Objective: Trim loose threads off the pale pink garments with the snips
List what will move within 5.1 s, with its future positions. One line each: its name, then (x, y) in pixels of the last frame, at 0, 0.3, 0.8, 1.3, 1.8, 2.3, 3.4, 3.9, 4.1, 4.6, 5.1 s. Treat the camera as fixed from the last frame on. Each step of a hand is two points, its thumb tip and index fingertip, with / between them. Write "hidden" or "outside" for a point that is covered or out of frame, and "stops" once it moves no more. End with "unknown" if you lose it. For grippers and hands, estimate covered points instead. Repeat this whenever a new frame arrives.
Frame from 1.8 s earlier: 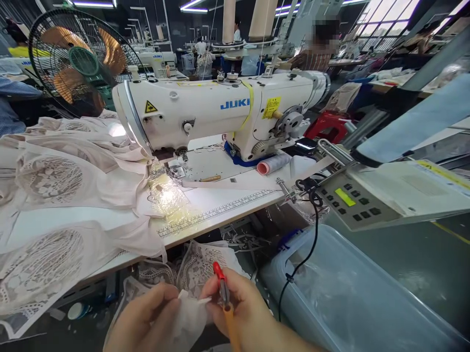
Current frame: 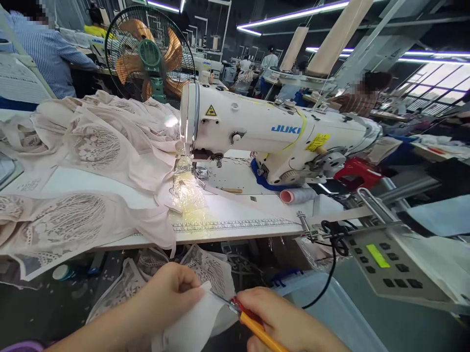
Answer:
scissors with red and orange handles: (241, 312) (240, 311) (241, 311) (243, 314) (244, 300) (246, 312) hidden hidden hidden (170, 211) (190, 226)
pale pink lace bra: (187, 325) (188, 326) (186, 327) (188, 330) (194, 326) (189, 328) (182, 295) hidden hidden hidden hidden
pale pink lace bra: (73, 223) (73, 223) (73, 223) (73, 223) (73, 223) (73, 223) (73, 223) (73, 223) (73, 223) (67, 226) (72, 248)
left hand: (205, 292)/(195, 305) (205, 293)/(193, 303) (203, 294)/(191, 305) (200, 300)/(189, 308) (204, 301)/(197, 309) (201, 301)/(195, 315) (151, 309)/(163, 285) unknown
right hand: outside/(257, 321) outside/(259, 321) (242, 350)/(262, 324) (237, 343)/(261, 328) (239, 336)/(259, 313) outside/(256, 319) unknown

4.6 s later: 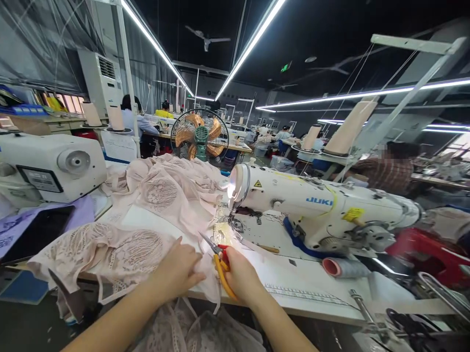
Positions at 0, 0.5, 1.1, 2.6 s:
scissors with red and orange handles: (219, 258) (241, 278) (224, 272) (223, 281)
pale pink lace bra: (125, 254) (122, 277) (120, 279) (121, 268)
left hand: (202, 272)/(203, 265) (194, 305)/(191, 320) (188, 306)/(177, 321) (179, 305)/(179, 320)
right hand: (226, 268)/(225, 265) (240, 298)/(253, 289) (228, 292)/(244, 277) (224, 306)/(240, 292)

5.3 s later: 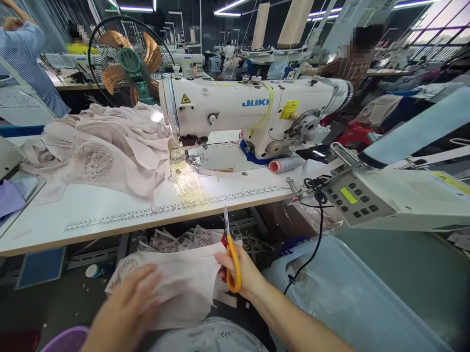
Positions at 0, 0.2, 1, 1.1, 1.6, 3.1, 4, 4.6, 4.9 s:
scissors with red and orange handles: (228, 244) (230, 241) (193, 243) (194, 241) (242, 234) (208, 265) (201, 259) (201, 262) (198, 263)
pale pink lace bra: (173, 284) (165, 279) (166, 264) (172, 272) (178, 261) hidden (167, 266) stops
left hand: (152, 297)/(158, 278) (196, 284)/(207, 271) (153, 265)/(152, 262) (163, 273)/(165, 272) (182, 264)/(188, 257) unknown
right hand: (211, 251)/(221, 256) (212, 246)/(217, 256) (195, 256)/(197, 245) (196, 254)/(197, 245) (230, 245)/(238, 243) (213, 271)/(209, 268) (198, 272)/(199, 264) (200, 272)/(205, 267) (198, 276)/(208, 269)

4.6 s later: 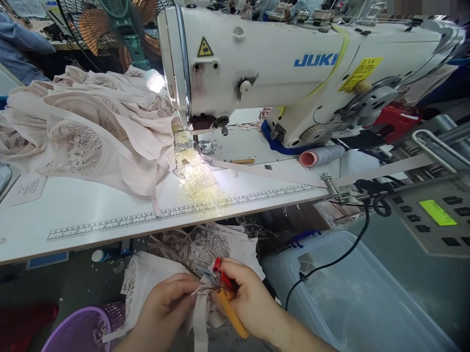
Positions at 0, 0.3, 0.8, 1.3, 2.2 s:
scissors with red and orange handles: (219, 285) (216, 287) (217, 281) (203, 308) (211, 288)
pale pink lace bra: (176, 291) (176, 291) (184, 302) (175, 318) (169, 318)
left hand: (197, 293)/(213, 293) (198, 292)/(209, 298) (197, 290)/(202, 301) (202, 290)/(198, 302) (203, 312)/(211, 308)
right hand: (218, 298)/(226, 295) (217, 302)/(231, 299) (216, 296)/(225, 291) (214, 315)/(214, 311) (205, 303)/(215, 296)

